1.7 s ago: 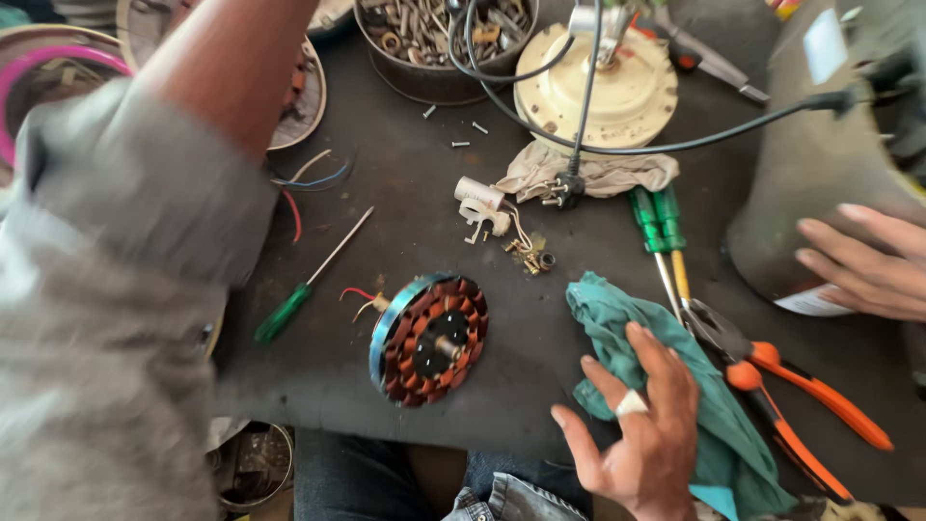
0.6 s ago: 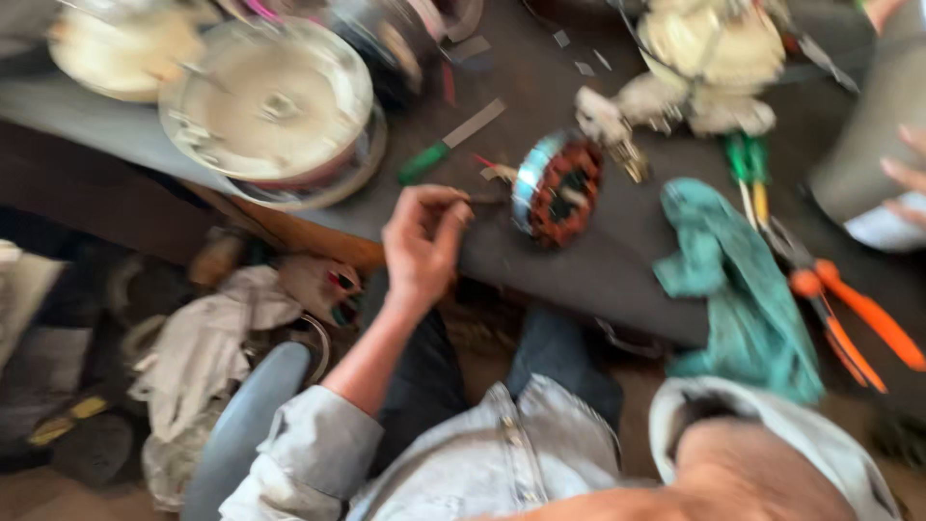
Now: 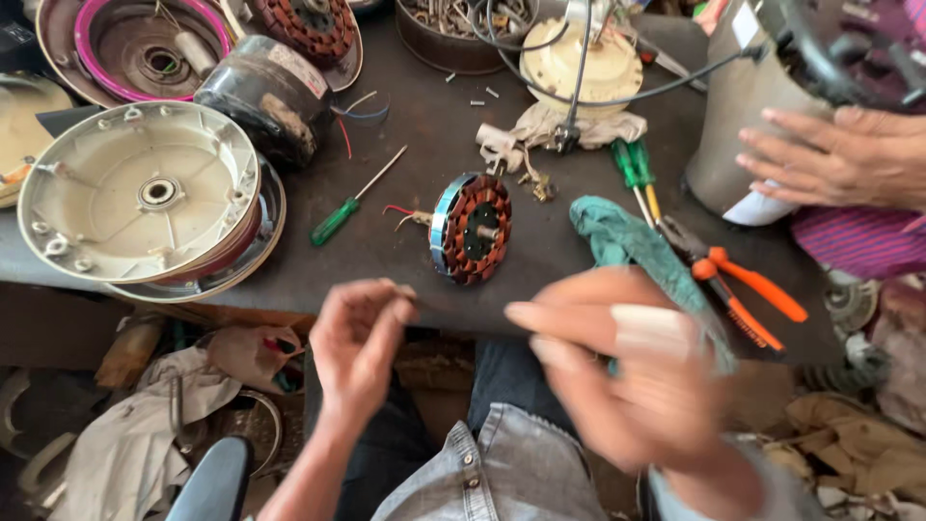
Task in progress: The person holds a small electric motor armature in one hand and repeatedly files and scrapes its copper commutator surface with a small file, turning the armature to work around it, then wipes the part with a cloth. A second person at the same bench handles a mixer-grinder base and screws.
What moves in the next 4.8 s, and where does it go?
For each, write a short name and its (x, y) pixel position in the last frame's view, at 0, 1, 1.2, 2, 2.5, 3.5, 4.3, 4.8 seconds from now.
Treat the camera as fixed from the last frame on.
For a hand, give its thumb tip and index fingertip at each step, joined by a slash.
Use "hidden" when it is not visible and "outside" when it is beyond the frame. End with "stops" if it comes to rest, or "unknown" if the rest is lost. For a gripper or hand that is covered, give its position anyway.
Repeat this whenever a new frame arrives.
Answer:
copper-wound motor armature with blue rim: (470, 227) (470, 227) (470, 227) (470, 227) (478, 225) (505, 295) stops
small dark flat file: (431, 304) (517, 376) (532, 373) (606, 257) (591, 278) (550, 269) (547, 271) (555, 266)
left hand: (401, 305)/(389, 288) (502, 353)/(502, 344) (515, 350)/(515, 339) (427, 250)/(399, 223) (486, 214)/(460, 183) (527, 312)/(522, 261) (502, 317)/(517, 258) (516, 312)/(518, 259)
right hand: (537, 367)/(521, 343) (509, 376)/(517, 357) (528, 365)/(525, 339) (592, 277)/(600, 274) (577, 273)/(584, 268) (560, 303)/(556, 295) (555, 322)/(532, 301) (550, 315)/(525, 304)

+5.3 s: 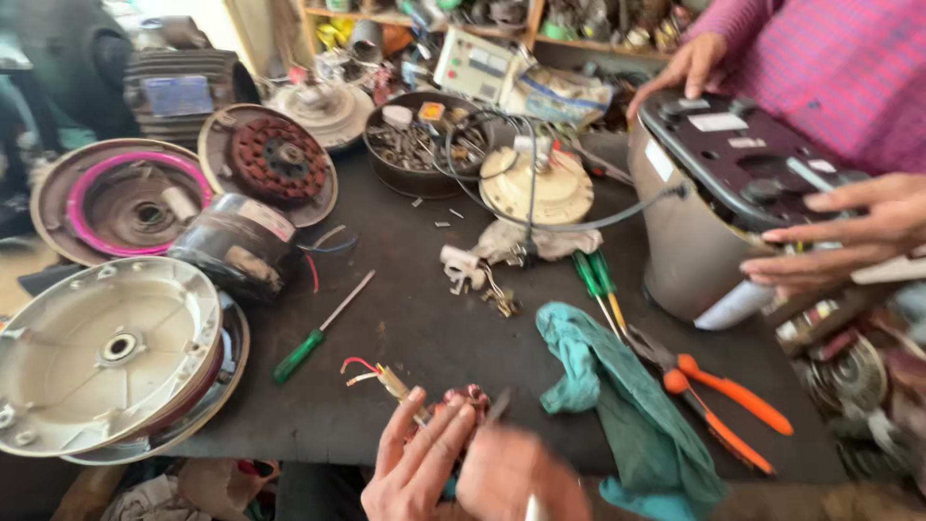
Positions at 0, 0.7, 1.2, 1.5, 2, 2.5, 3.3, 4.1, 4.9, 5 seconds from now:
copper-wound motor armature with blue rim: (457, 426) (459, 445) (457, 442) (456, 441) (458, 446) (466, 443) (462, 444) stops
small dark flat file: (495, 414) (502, 410) (503, 420) (493, 432) (494, 424) (485, 449) (503, 413) (502, 407) (503, 396) (491, 418)
left hand: (468, 459)/(468, 399) (473, 472)/(464, 413) (472, 461)/(463, 413) (464, 472)/(459, 417) (466, 463)/(461, 412) (475, 468)/(466, 409) (479, 466)/(466, 410) (463, 455)/(462, 401) stops
right hand: (511, 428)/(484, 411) (518, 490)/(490, 473) (489, 496)/(469, 480) (508, 476)/(489, 455) (514, 474)/(490, 456) (524, 473)/(491, 449) (517, 455)/(496, 440) (516, 489)/(477, 474) (502, 471)/(474, 450) (486, 485)/(460, 467)

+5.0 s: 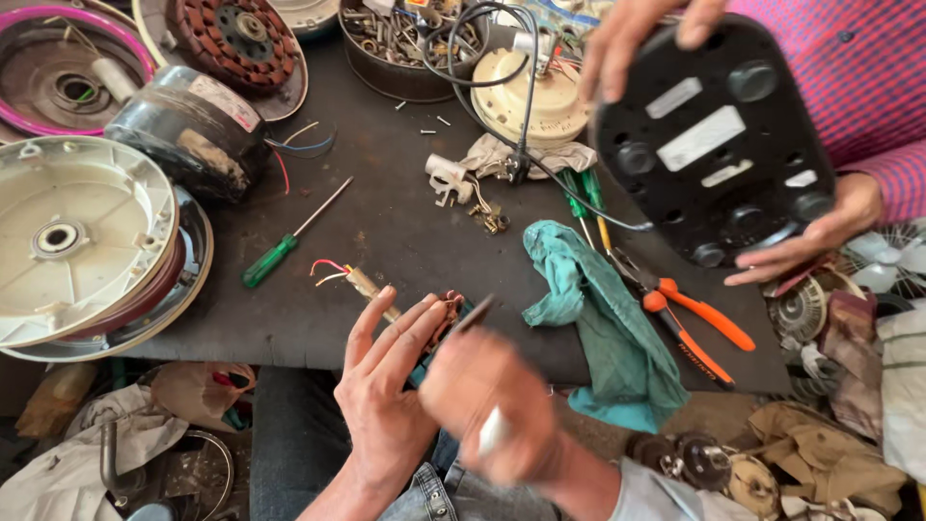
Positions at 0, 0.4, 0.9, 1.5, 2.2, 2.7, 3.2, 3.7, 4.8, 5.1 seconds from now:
small dark flat file: (469, 318) (475, 307) (446, 326) (459, 316) (456, 321) (478, 297) (475, 313) (464, 333) (483, 299) (482, 302)
left hand: (445, 356)/(440, 303) (447, 352)/(434, 305) (430, 348)/(425, 298) (437, 345)/(426, 299) (423, 361)/(432, 302) (447, 350)/(437, 301) (448, 350)/(443, 301) (440, 361)/(448, 305) (447, 347)/(441, 302) (445, 346)/(444, 299)
right hand: (460, 380)/(435, 363) (482, 358)/(453, 339) (457, 397)/(432, 373) (454, 370)/(423, 352) (469, 373)/(444, 358) (487, 349)/(463, 328) (462, 365)/(426, 352) (482, 381)/(455, 372) (479, 360)/(455, 343) (476, 376)/(447, 355)

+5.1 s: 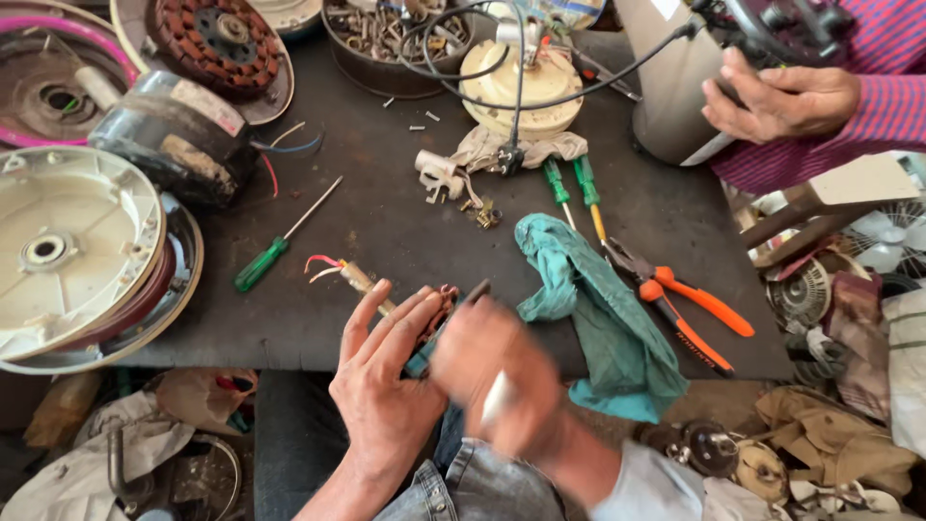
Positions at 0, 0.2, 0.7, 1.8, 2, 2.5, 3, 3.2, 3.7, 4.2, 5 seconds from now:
small dark flat file: (472, 298) (475, 294) (474, 292) (472, 296) (481, 288) (478, 298) (469, 303) (467, 307) (477, 287) (505, 293) (439, 308)
right hand: (468, 372)/(439, 352) (472, 371)/(442, 349) (479, 356)/(449, 330) (484, 363)/(456, 336) (490, 349)/(464, 324) (468, 348)/(437, 332) (482, 351)/(456, 334) (492, 361)/(458, 342) (490, 326)/(467, 310) (512, 296)/(501, 286) (451, 352)/(435, 338)

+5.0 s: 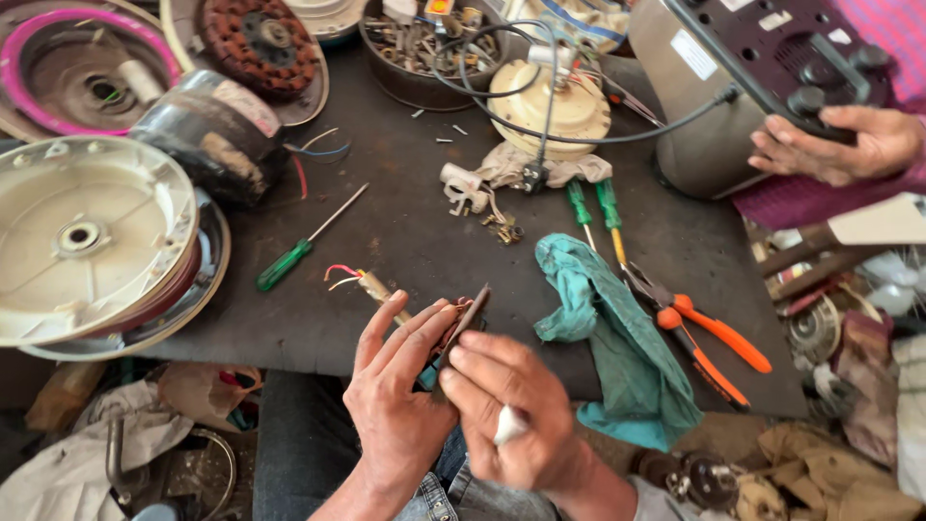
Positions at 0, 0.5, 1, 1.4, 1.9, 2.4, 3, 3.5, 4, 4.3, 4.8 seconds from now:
copper-wound motor armature with blue rim: (446, 344) (453, 351) (446, 323) (423, 306) (428, 299) (437, 323) (436, 328) (438, 321) (443, 321) (441, 320) (448, 323)
small dark flat file: (466, 321) (484, 336) (484, 323) (486, 307) (509, 315) (490, 282) (475, 340) (469, 331) (471, 335) (468, 337) (479, 344)
left hand: (443, 363)/(449, 308) (458, 364)/(455, 312) (487, 340)/(439, 287) (441, 363)/(413, 274) (432, 249)/(424, 236) (439, 274)/(433, 257) (443, 286)/(441, 265) (436, 275)/(435, 263) (444, 277)/(439, 265) (443, 274)/(439, 262) (453, 276)/(449, 265)
right hand: (474, 365)/(460, 350) (475, 362)/(499, 314) (462, 335)/(500, 253) (452, 336)/(517, 230) (476, 315)/(477, 302) (454, 317)/(475, 291) (470, 334)/(480, 343) (469, 338)/(480, 357) (464, 340)/(470, 354) (469, 330)/(475, 341) (471, 337)/(488, 338)

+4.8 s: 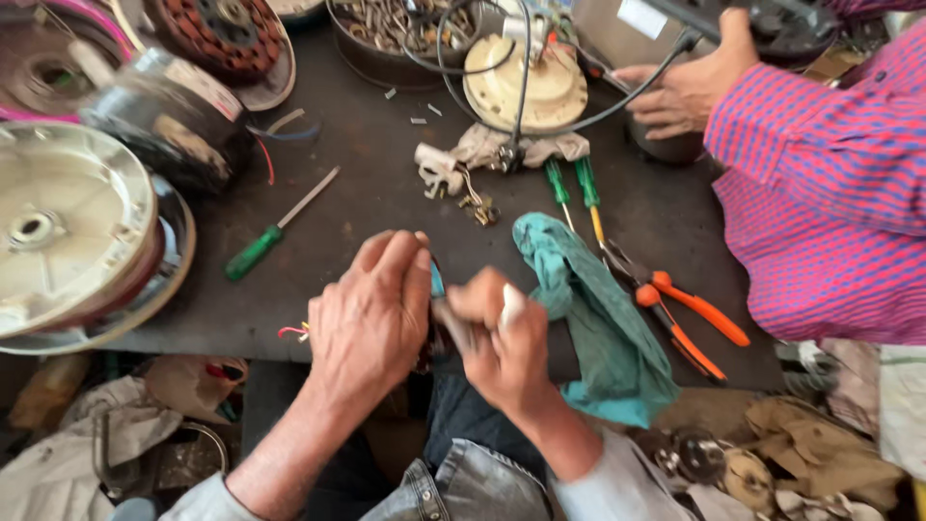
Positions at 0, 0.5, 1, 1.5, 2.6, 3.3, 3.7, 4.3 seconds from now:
small dark flat file: (454, 327) (448, 328) (453, 316) (449, 318) (442, 312) (444, 314) (450, 362) (443, 329)
left hand: (424, 259)/(422, 248) (422, 252)/(418, 245) (425, 251)/(421, 244) (413, 251)/(411, 242) (406, 252)/(404, 241) (413, 259)/(409, 243) (413, 259)/(411, 248) (418, 243)/(415, 242)
right hand: (446, 320)/(463, 321) (451, 328)/(451, 325) (445, 312)/(458, 316) (441, 318)/(450, 330) (441, 316)/(457, 340) (444, 312)/(451, 326) (435, 322)/(446, 327) (443, 307)/(454, 315)

